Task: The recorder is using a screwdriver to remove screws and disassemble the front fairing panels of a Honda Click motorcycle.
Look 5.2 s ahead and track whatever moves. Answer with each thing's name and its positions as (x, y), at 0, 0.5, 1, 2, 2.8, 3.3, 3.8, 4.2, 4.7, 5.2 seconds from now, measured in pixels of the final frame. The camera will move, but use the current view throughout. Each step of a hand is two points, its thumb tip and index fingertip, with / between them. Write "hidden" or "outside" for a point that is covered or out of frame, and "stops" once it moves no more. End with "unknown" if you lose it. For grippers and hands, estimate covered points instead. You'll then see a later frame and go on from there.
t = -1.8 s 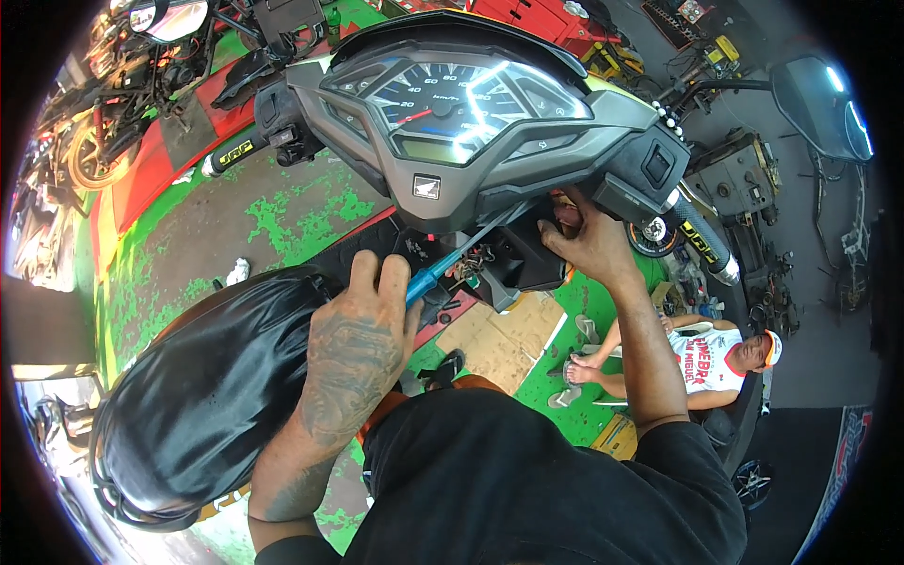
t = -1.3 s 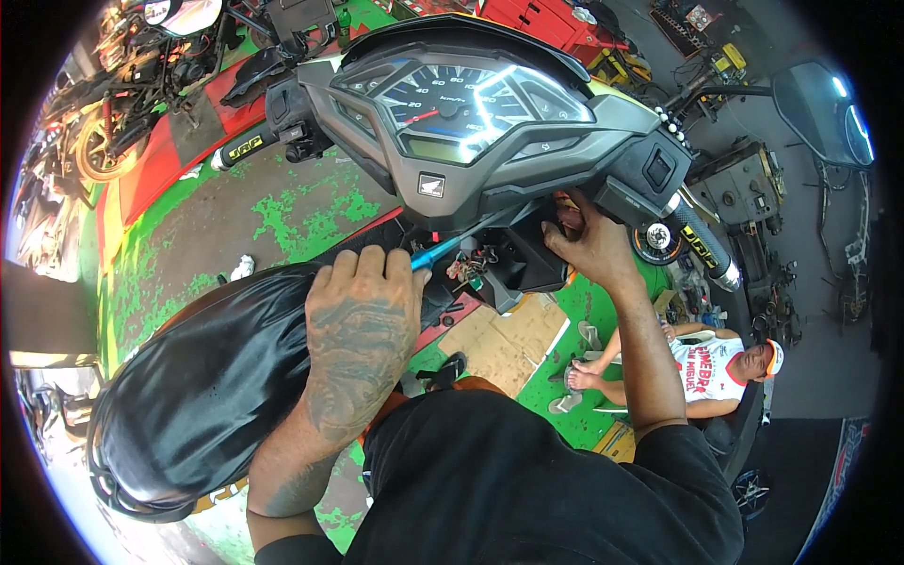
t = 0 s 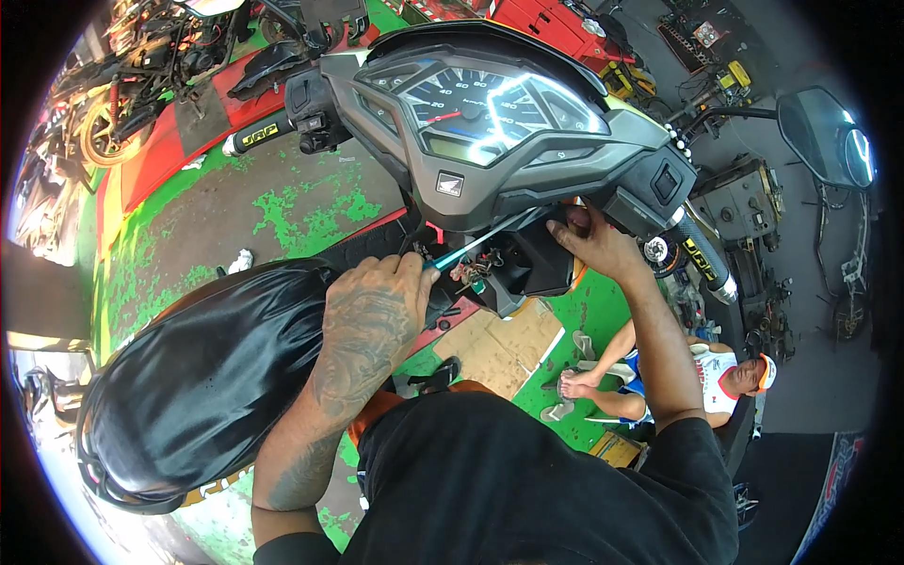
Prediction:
small red-handled screwdriver: (578, 219) (583, 218) (622, 352) hidden (520, 242) (522, 243) (534, 249) (534, 254) (551, 243) (568, 232)
right hand: (552, 227)/(566, 202) (556, 227)/(568, 211) (593, 379)/(599, 361) (514, 276)/(503, 253) (529, 297)/(515, 273) (534, 299)/(520, 275) (553, 303)/(541, 278) (553, 304)/(544, 285) (568, 301)/(553, 283) (586, 277)/(585, 266)

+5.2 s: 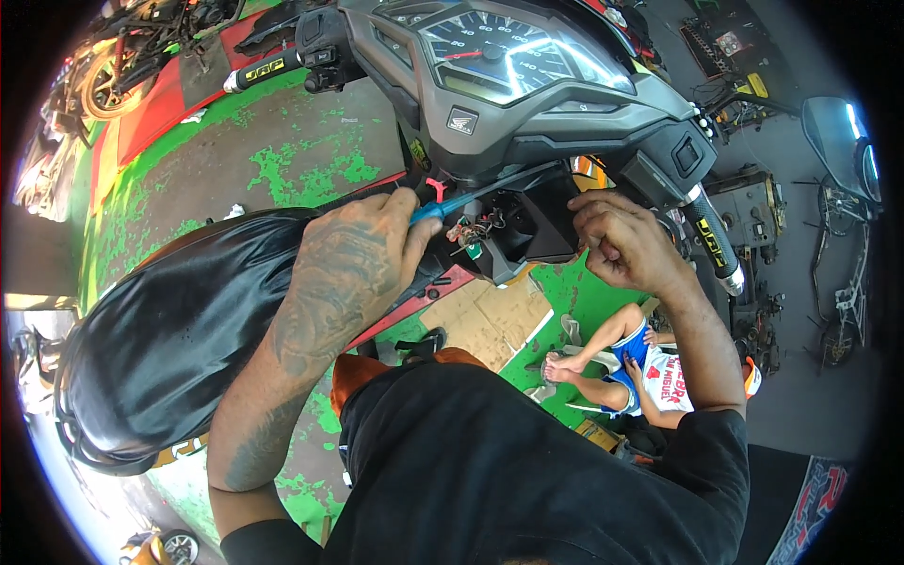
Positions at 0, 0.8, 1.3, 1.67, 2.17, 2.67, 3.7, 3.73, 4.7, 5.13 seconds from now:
small red-handled screwdriver: (579, 199) (585, 206) stops
left hand: (427, 238)/(406, 205) (426, 234)/(402, 207) (424, 228)/(400, 201) (427, 224)/(400, 211) (435, 234)/(404, 218) (435, 239)/(411, 215) (414, 253)/(419, 218) (412, 252)/(419, 216) (427, 241)/(406, 212) (429, 241)/(404, 223)
right hand: (593, 248)/(594, 235) (597, 255)/(607, 253) (601, 253)/(612, 252) (604, 253)/(616, 250) (604, 253)/(617, 251) (602, 253)/(616, 252) stops

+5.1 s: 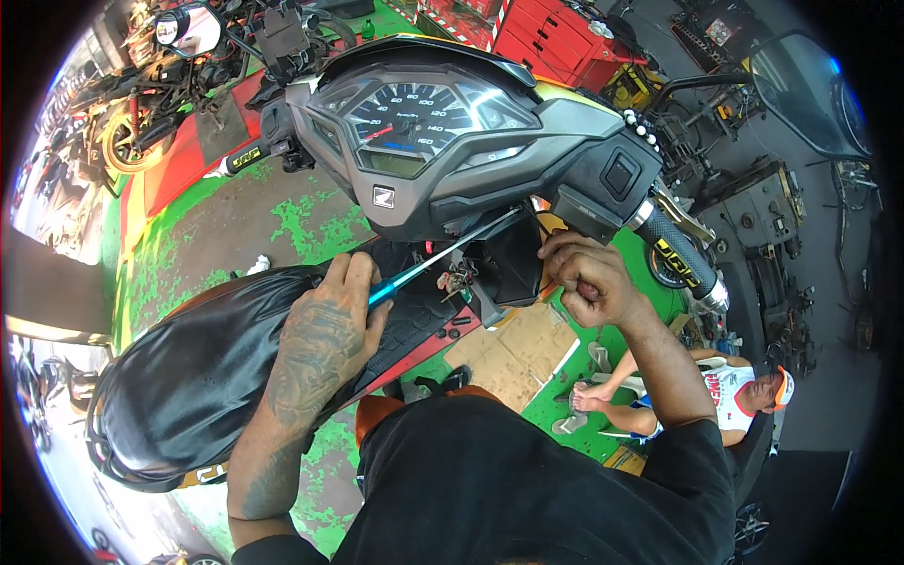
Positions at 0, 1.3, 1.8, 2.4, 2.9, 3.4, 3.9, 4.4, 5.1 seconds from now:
long blue-handled screwdriver: (421, 267) (414, 275) (388, 295) (502, 351) (650, 305) (630, 252) (602, 187) (565, 223) (538, 230)
small red-handled screwdriver: (557, 246) hidden hidden hidden (663, 328) (638, 262) (607, 195) (570, 217) (530, 230)
left hand: (391, 298)/(369, 283) (396, 302)/(373, 280) (365, 328)/(351, 312) (485, 375)/(473, 360) (640, 334)/(632, 328) (629, 277)/(625, 273) (609, 206)/(600, 206) (575, 216)/(573, 220) (535, 227)/(536, 230)
right hand: (571, 286)/(578, 285) (527, 225)/(533, 214) (520, 225)/(529, 219) (602, 337)/(595, 336) (685, 303)/(679, 297) (690, 260)/(685, 254) (658, 168)/(655, 173) (616, 143)/(611, 143) (497, 177)/(495, 177)

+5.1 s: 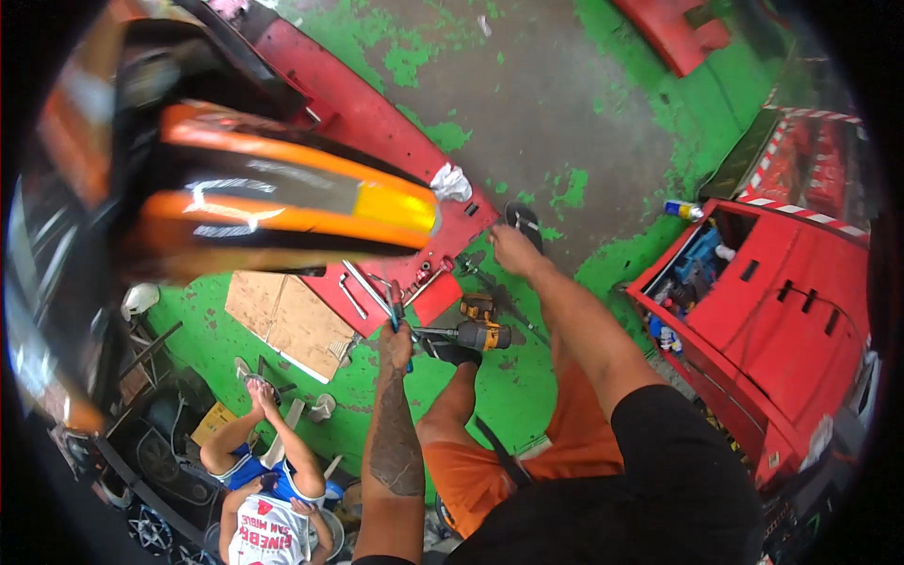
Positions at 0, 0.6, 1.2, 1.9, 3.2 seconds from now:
long blue-handled screwdriver: (395, 325) (347, 265) (381, 228) stops
left hand: (404, 319)/(404, 320) (380, 276)/(365, 274) (434, 444)/(426, 440) (485, 472)/(478, 465) unknown
right hand: (485, 234)/(490, 231) (466, 249)/(463, 253) (240, 80)/(241, 76) (422, 212)/(417, 207) unknown

